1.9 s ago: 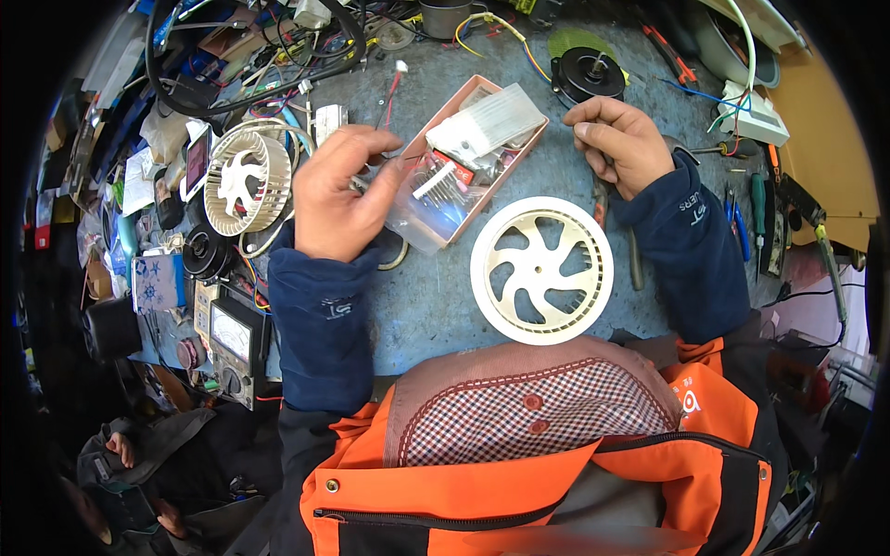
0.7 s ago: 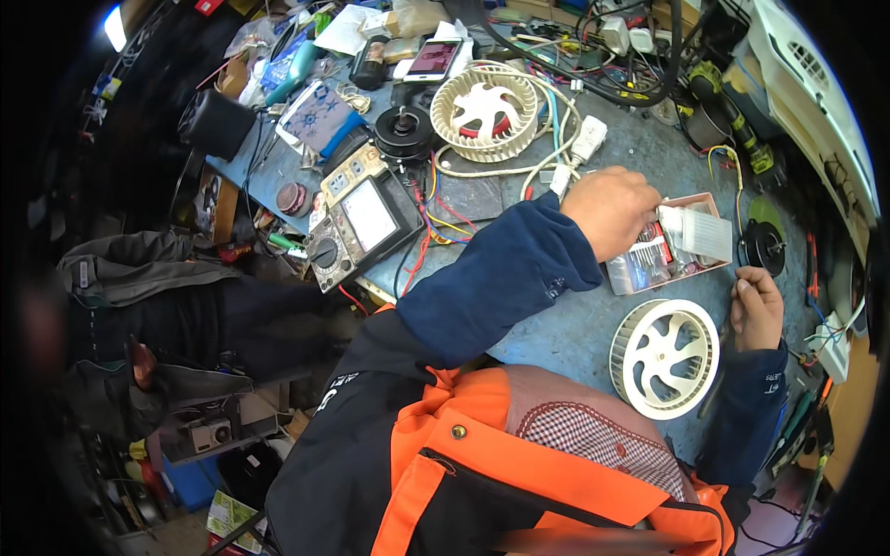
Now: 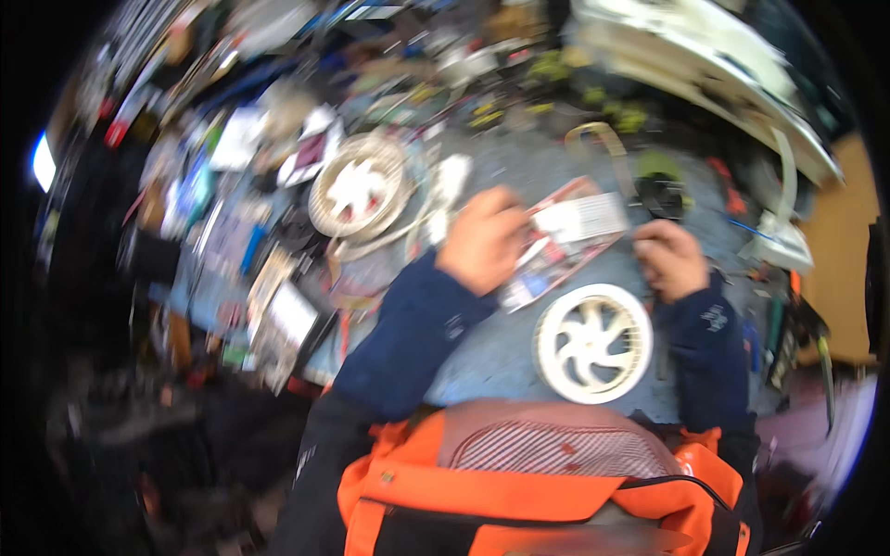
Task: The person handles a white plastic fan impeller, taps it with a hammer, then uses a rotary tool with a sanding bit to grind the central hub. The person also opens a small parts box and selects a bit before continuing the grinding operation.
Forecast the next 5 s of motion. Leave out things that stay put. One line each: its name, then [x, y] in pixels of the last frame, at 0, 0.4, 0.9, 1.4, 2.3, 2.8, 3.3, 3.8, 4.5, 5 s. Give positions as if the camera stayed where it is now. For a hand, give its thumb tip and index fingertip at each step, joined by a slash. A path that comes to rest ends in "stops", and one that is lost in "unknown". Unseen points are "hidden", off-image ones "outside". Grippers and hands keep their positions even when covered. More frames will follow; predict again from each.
clear plastic bit case with hang tab: [588, 217] [588, 217] [588, 217] [588, 217] [588, 217] [588, 217] [596, 210] [605, 176] [606, 183] [584, 206]
left hand: [519, 230]/[529, 221] [479, 196]/[480, 184] [500, 232]/[502, 215] [508, 218]/[520, 212] [488, 205]/[489, 187] [509, 230]/[513, 206] [548, 255]/[561, 202] [546, 267]/[571, 229] [531, 278]/[548, 257] [557, 284]/[567, 256]
right hand: [639, 246]/[633, 239] [651, 219]/[647, 212] [697, 200]/[692, 190] [687, 203]/[681, 195] [669, 215]/[664, 205] [667, 218]/[662, 208] [605, 238]/[604, 201] [610, 196]/[612, 182] [609, 188]/[609, 160] [591, 227]/[593, 174]

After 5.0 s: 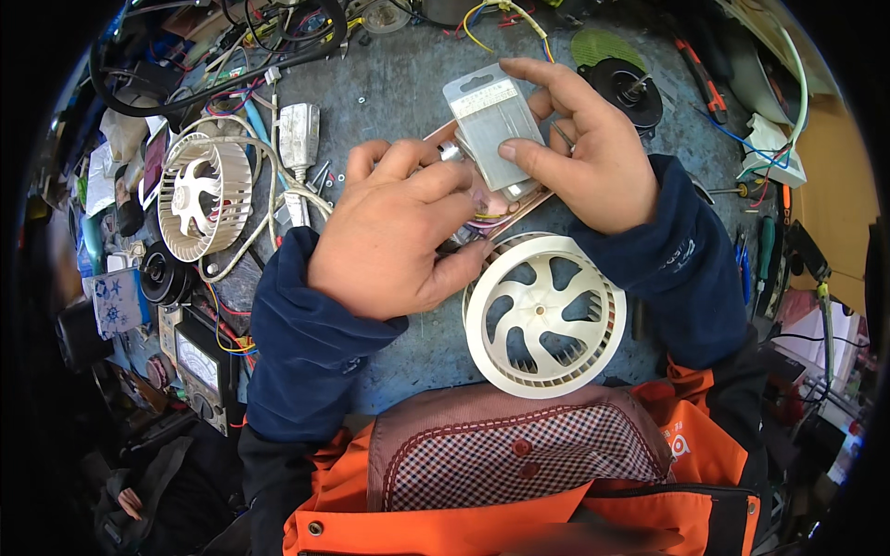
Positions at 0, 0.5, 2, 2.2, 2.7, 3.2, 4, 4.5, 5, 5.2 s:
clear plastic bit case with hang tab: [495, 128] [490, 129] [499, 168] [486, 181] [513, 135] [466, 180] [419, 256] [417, 265] stops
pink grinding stone bit: hidden hidden [363, 151] [346, 211] hidden hidden hidden [352, 164] [350, 155] [369, 172]
left hand: [473, 250]/[482, 206] [441, 256]/[422, 245] [377, 164]/[365, 142] [360, 216]/[373, 177] [418, 220]/[433, 192] [367, 192]/[376, 164] [391, 208]/[391, 186] [351, 167]/[357, 134] [351, 168]/[337, 120] [382, 195]/[363, 157]
right hand: [513, 154]/[504, 73] [512, 157]/[504, 77] [499, 156]/[483, 96] [492, 164]/[479, 113] [521, 116]/[516, 80] [500, 149]/[481, 100] [434, 207]/[409, 163] [482, 170]/[436, 112] [480, 173]/[464, 138] [468, 182]/[453, 147]

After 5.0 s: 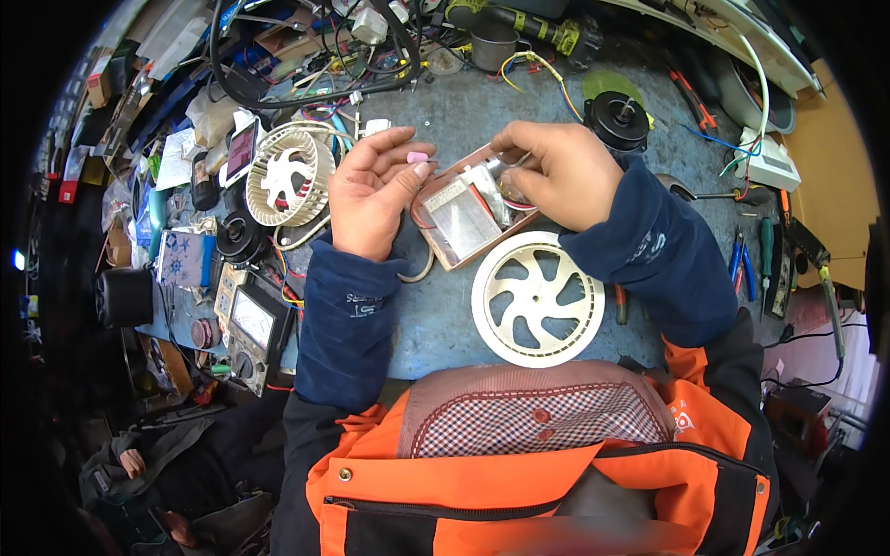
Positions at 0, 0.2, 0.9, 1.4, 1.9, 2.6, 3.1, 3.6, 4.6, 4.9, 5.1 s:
white plastic fan impeller: [538, 299] [538, 299] [537, 296] [530, 292] [527, 294] [522, 298] [557, 302] stops
pink parts box: [476, 203] [476, 203] [476, 203] [476, 203] [476, 203] [476, 203] [476, 203] [497, 192] [499, 167] [514, 168] [523, 167]
clear plastic bit case with hang tab: [460, 221] [460, 221] [460, 221] [460, 221] [460, 221] [460, 221] [460, 221] [460, 221] [478, 187] [498, 189] [509, 187]
pink grinding stone bit: [419, 157] [433, 167] [551, 299] [537, 293] [535, 295] [536, 295] [685, 222] hidden hidden hidden hidden
left hand: [419, 165]/[410, 132] [441, 183]/[429, 156] [493, 263]/[510, 225] [501, 254]/[511, 227] [503, 254]/[514, 228] [505, 254]/[514, 229] [431, 217]/[430, 162] [464, 268]/[466, 166] [435, 184]/[430, 184] [465, 168]/[455, 180] [486, 176]/[462, 179]
right hand: [510, 174]/[499, 151] [501, 174]/[491, 151] [565, 297]/[557, 283] [549, 296]/[543, 285] [552, 296]/[545, 290] [548, 297]/[544, 288] [695, 216]/[678, 183] [630, 188]/[622, 185] [582, 211]/[576, 206] [572, 214]/[570, 202] [557, 222]/[568, 202]

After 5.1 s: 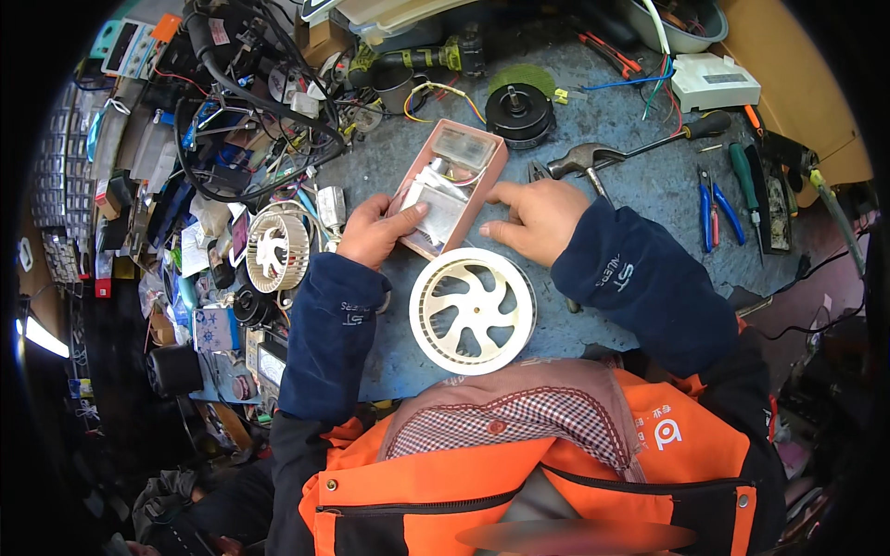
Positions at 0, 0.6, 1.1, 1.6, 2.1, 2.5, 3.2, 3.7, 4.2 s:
pink parts box: [448, 189] [475, 179] [472, 166] [261, 184] [255, 146] [254, 153] [253, 149] stops
clear plastic bit case with hang tab: [435, 213] [466, 206] [462, 192] [259, 193] hidden hidden hidden hidden hidden
left hand: [423, 207]/[413, 214] [448, 199]/[434, 171] [455, 182]/[439, 142] [236, 204]/[251, 186] [253, 159]/[250, 161] [245, 159]/[247, 163] [228, 150]/[224, 171] [277, 160]/[248, 134] [266, 152]/[239, 143]
right hand: [488, 230]/[501, 207] [497, 223]/[510, 205] [508, 205]/[508, 187] [508, 209]/[504, 202] [512, 216]/[509, 212] stops

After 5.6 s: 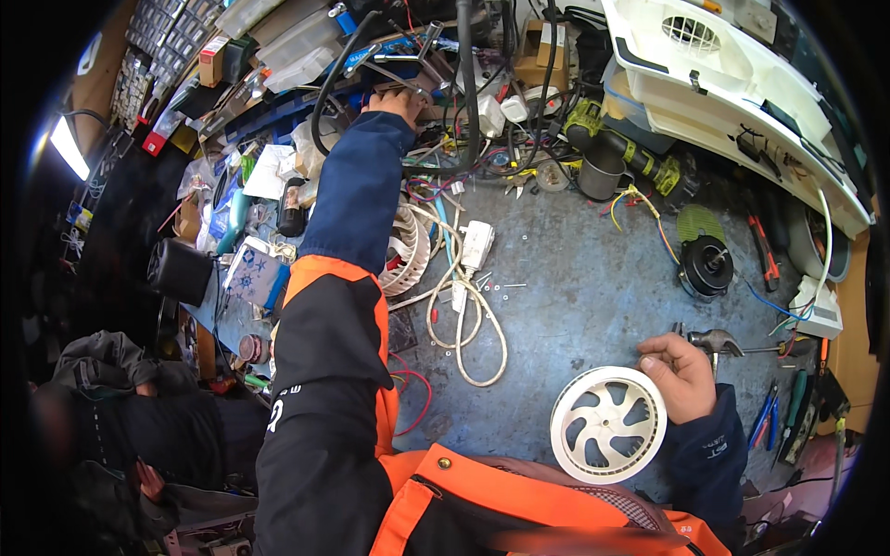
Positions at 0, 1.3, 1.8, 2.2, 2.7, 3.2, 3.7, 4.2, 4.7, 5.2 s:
left hand: [416, 112]/[403, 93] [359, 137]/[351, 126] [544, 513]/[575, 503] [563, 473]/[626, 479] [554, 465]/[624, 471] [494, 447]/[537, 429] [479, 445]/[518, 428] [481, 455]/[511, 439] [519, 353]/[509, 362] [531, 343]/[521, 356]
right hand: [642, 362]/[636, 353] [671, 363]/[664, 341] [720, 339]/[720, 311] outside outside outside outside outside [773, 534]/[775, 527] unknown

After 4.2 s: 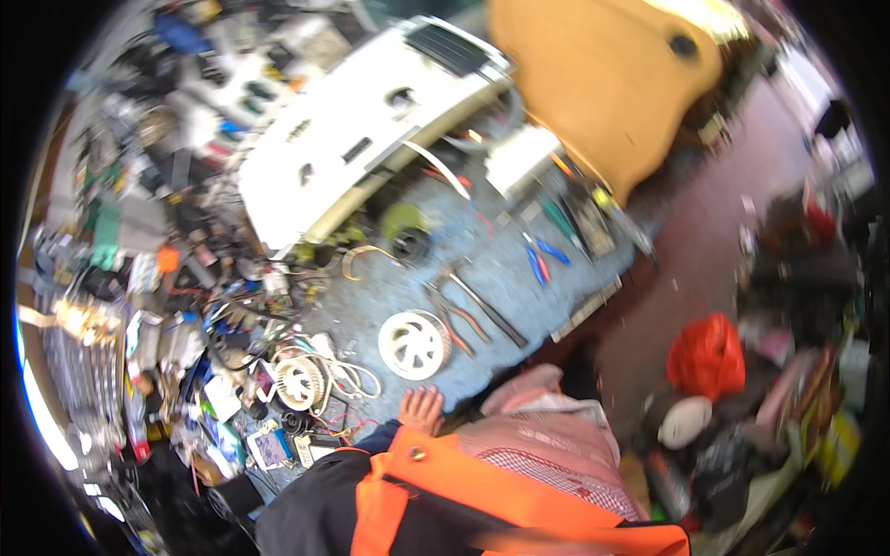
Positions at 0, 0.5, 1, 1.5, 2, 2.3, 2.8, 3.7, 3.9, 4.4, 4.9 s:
white plastic fan impeller: [414, 345] [414, 345] [414, 345] [414, 345] [414, 345] [414, 345] [414, 345] [414, 345] [412, 349] [359, 352] [359, 352]
blue rotary tool: [182, 35] [182, 35] [198, 5] outside [335, 135] [490, 290] [487, 295] [460, 362] [439, 359] [389, 371] [410, 378]
left hand: [438, 413]/[437, 392] [394, 352]/[397, 360] [398, 341]/[401, 352] [399, 341]/[401, 351] [395, 347]/[398, 357] [391, 348]/[394, 358] [414, 393]/[397, 376] [428, 382]/[417, 368] [435, 359]/[426, 344] [390, 348]/[386, 341] [413, 360]/[410, 351]
right hand: [622, 502]/[627, 503] [656, 303]/[654, 297] [218, 31]/[244, 8] [211, 3]/outside [393, 182]/[401, 166] [515, 311]/[529, 293] [519, 309]/[521, 285] [480, 355]/[487, 332] [450, 355]/[455, 336] [433, 351]/[409, 331] [436, 328]/[421, 322]

